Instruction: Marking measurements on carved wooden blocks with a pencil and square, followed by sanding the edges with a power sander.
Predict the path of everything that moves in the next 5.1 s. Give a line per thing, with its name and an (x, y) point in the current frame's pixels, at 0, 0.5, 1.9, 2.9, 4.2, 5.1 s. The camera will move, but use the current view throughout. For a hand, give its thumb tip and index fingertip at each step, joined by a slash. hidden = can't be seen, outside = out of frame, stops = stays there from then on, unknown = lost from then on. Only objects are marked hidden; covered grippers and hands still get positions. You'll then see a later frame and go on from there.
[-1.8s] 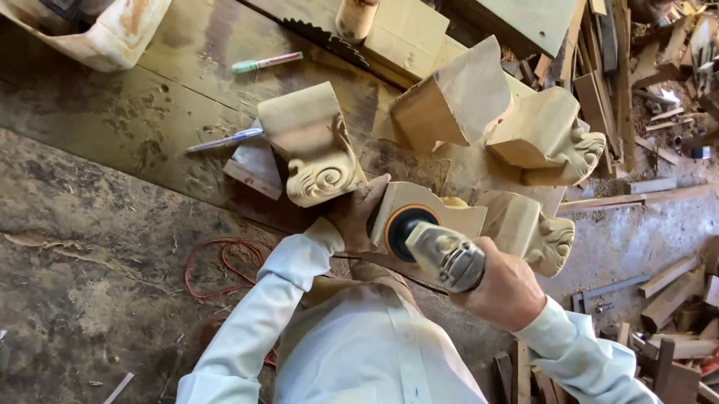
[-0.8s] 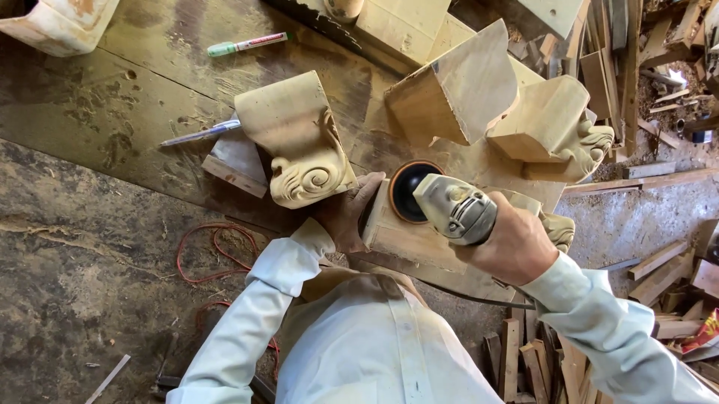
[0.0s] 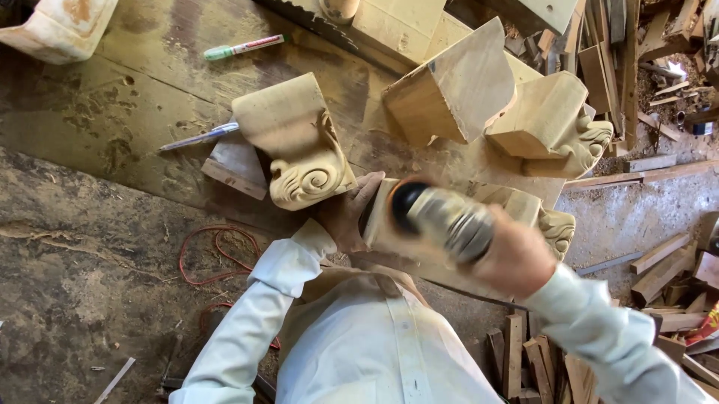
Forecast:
angle grinder with sanding disc: (444, 219) (503, 234) (137, 75) (156, 91) stops
blue and white pen: (200, 137) (200, 137) (200, 137) (200, 123) (185, 192) (259, 206)
triangular square with wooden stock: (235, 168) (235, 168) (235, 168) (235, 168) (235, 168) (279, 170)
carved wooden block with green writing: (292, 141) (292, 141) (292, 141) (284, 147) (357, 158) (329, 187)
carved wooden block: (410, 228) (454, 219) stops
left hand: (380, 250)/(377, 177) (415, 340)/(410, 301) (131, 154)/(87, 104) (194, 142)/(195, 131) (218, 204)/(207, 199) (267, 166)/(266, 163)
right hand: (449, 262)/(469, 220) (507, 241)/(480, 207) (289, 199)/(335, 96) (267, 181)/(282, 78) (381, 208)/(384, 104) (296, 170)/(293, 104)

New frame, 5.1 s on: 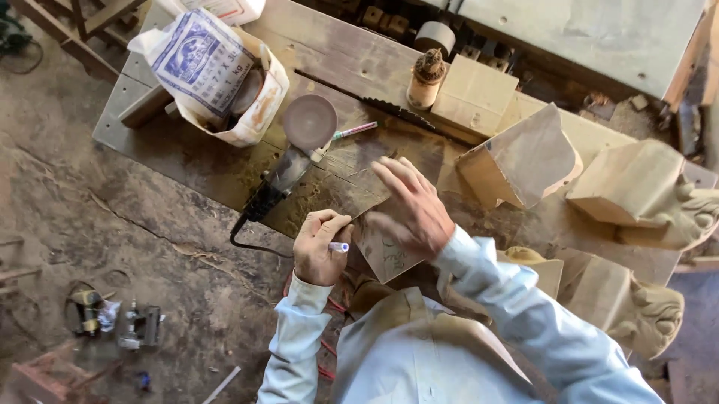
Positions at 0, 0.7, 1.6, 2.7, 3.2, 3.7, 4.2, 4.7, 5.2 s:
blue and white pen: (337, 247) (331, 226) (330, 228) (330, 230) (275, 283) (358, 294) (340, 305) (311, 217) (332, 215)
triangular square with wooden stock: (357, 222) (357, 205) (360, 205) (360, 209) (330, 258) (390, 283) (392, 293) (344, 244) (351, 237)
left hand: (348, 219)/(347, 217) (345, 229)/(351, 212) (349, 231)/(353, 211) (350, 234)/(354, 214) (308, 273)/(316, 266) (374, 288)/(371, 285) (355, 312)/(348, 303) (329, 231)/(329, 228) (349, 226)/(354, 203)
right hand: (368, 223)/(370, 176) (381, 208)/(396, 185) (377, 208)/(395, 191) (387, 191)/(389, 192) (402, 189)/(397, 186) (405, 191)/(398, 190) (406, 193)/(400, 193) (404, 193)/(399, 188) (405, 190)/(399, 186)

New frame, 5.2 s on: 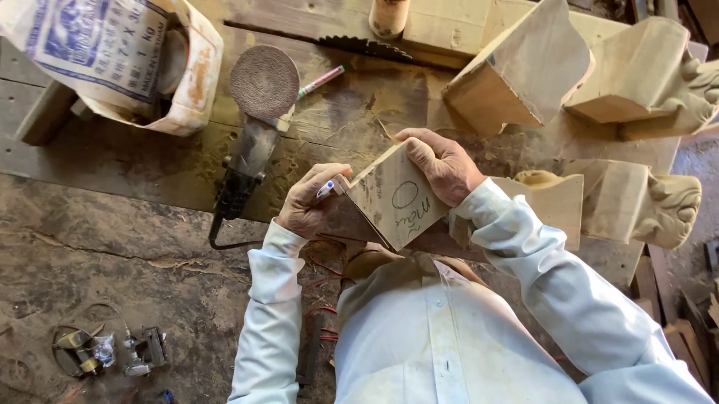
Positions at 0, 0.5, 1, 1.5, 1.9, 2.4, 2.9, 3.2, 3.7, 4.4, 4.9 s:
blue and white pen: (326, 189) (328, 192) (328, 192) (288, 207) (262, 188) (282, 217) (442, 279) (446, 261) stops
triangular square with wooden stock: (357, 208) (344, 189) (345, 190) (319, 214) (291, 205) (319, 217) (485, 257) (492, 240) stops
carved wooden block with green writing: (398, 196) (392, 188) (391, 190) (404, 197) (367, 159) (365, 134) stops
carved wooden block: (537, 210) (537, 210) (537, 210) (537, 210) (537, 210) (537, 210) (537, 210) (526, 224) (529, 222) (524, 220) (523, 219)
left hand: (350, 196)/(349, 169) (353, 193)/(347, 169) (354, 194)/(347, 171) (309, 209)/(311, 190) (288, 202)/(289, 174) (313, 220)/(308, 216) (476, 276)/(476, 278) (483, 260)/(480, 262) (472, 262)/(472, 258) stops
right hand: (406, 139)/(396, 136) (366, 228)/(376, 165) (369, 223)/(367, 176) (385, 260)/(424, 176) (375, 216)/(392, 154) (516, 267)/(540, 175) (519, 306)/(504, 250) (511, 276)/(490, 246) (503, 278)/(483, 253) stops

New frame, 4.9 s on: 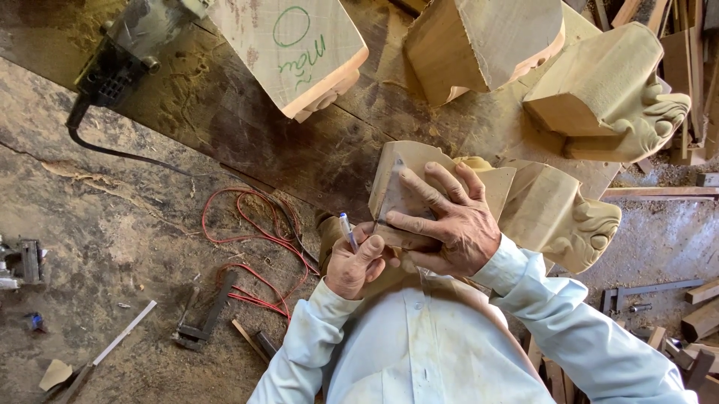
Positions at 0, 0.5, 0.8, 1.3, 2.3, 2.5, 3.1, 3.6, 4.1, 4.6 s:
blue and white pen: (349, 231) (352, 204) (366, 193) (361, 218) (340, 243) (361, 184) (346, 205) (343, 207) (355, 215) (359, 216)
left hand: (378, 235)/(384, 228) (371, 189)/(376, 183) (386, 179)/(388, 167) (384, 204)/(397, 200) (377, 216)/(382, 217) (387, 165)/(391, 156) (374, 192)/(382, 188) (376, 186)/(378, 181) (376, 183)/(381, 176) (387, 191)/(390, 185)

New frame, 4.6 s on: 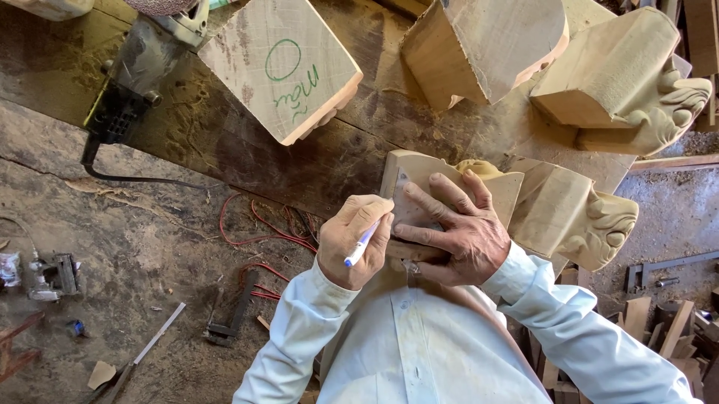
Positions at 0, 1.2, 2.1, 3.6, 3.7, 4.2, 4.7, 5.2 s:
blue and white pen: (364, 240) (381, 233) (336, 238) (368, 208) (378, 206) (381, 209) (375, 201) (376, 200)
triangular square with wooden stock: (411, 220) (455, 187) (429, 188) (426, 184) stops
left hand: (390, 214)/(393, 207) (397, 243)/(385, 221) (354, 236)/(360, 224) (394, 188)/(401, 173) (403, 181)/(410, 165) (410, 180)/(417, 166) (403, 178)/(410, 160) (406, 176)/(413, 160)
right hand: (411, 260)/(392, 232) (482, 171)/(465, 154) (442, 179)/(445, 149) stops

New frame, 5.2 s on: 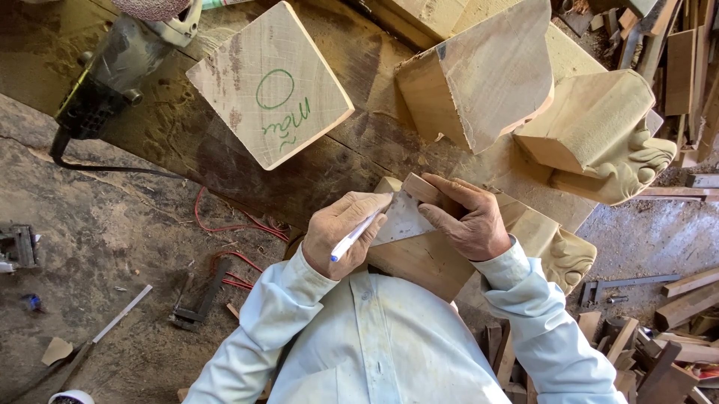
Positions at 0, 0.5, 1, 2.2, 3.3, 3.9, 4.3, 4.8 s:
blue and white pen: (357, 232) (365, 262) (307, 269) (388, 182) (300, 266) (334, 261) (329, 264) (329, 268)
triangular square with wooden stock: (407, 211) (411, 210) (446, 220) (468, 200) (379, 284) (372, 262) stops
carved wooden block: (425, 242) (429, 243) (424, 245) (417, 235) (409, 271) (396, 263) (400, 265) (402, 261)
left hand: (388, 212)/(396, 197) (390, 225)/(402, 211) (347, 250)/(350, 243) (389, 250)/(391, 175) (328, 273)/(321, 249) (351, 292)/(354, 283) (352, 294)/(354, 290) (360, 299)/(361, 292)
right hand: (420, 207)/(427, 179) (421, 207)/(428, 179) (460, 211)/(476, 186) (471, 230)/(484, 225) (376, 308)/(371, 303) (357, 300)/(359, 271) stops

